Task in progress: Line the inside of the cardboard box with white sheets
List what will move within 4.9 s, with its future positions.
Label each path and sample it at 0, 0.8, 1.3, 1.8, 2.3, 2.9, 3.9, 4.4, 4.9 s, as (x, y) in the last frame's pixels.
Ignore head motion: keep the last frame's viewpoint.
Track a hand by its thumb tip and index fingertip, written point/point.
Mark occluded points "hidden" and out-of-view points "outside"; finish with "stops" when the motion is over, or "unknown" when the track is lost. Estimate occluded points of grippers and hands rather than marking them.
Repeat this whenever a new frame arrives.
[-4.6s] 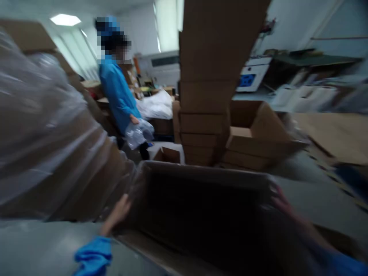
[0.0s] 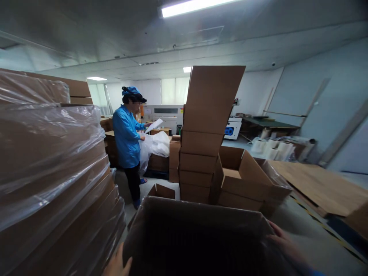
white foam sheet: hidden (149, 184) (150, 194) (153, 224) (138, 237) (148, 221) (142, 225) (143, 232) (147, 229)
white foam sheet: hidden hidden (154, 195) (265, 255) (265, 266) (270, 267) (254, 254) (263, 266) (264, 265)
right hand: (269, 234)/(262, 221) (184, 179)/(182, 179) (163, 201)/(166, 198) outside/(287, 263) outside outside outside outside outside

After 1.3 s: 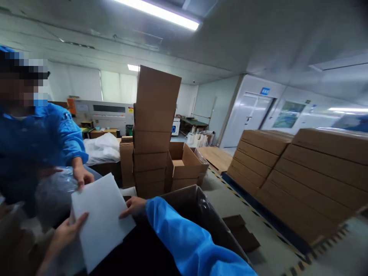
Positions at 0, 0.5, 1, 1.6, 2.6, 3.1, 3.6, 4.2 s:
white foam sheet: (101, 219) (109, 256) outside (100, 257) (91, 268) outside (99, 269) (106, 255)
white foam sheet: (106, 218) (207, 217) (207, 225) (210, 223) (200, 221) (205, 226) stops
right hand: (121, 218)/(124, 213) (221, 228)/(217, 215) (224, 247)/(219, 234) (222, 247)/(221, 233) (211, 241)/(210, 234) (217, 248)/(215, 246) (217, 248)/(216, 253) (216, 249)/(216, 252)

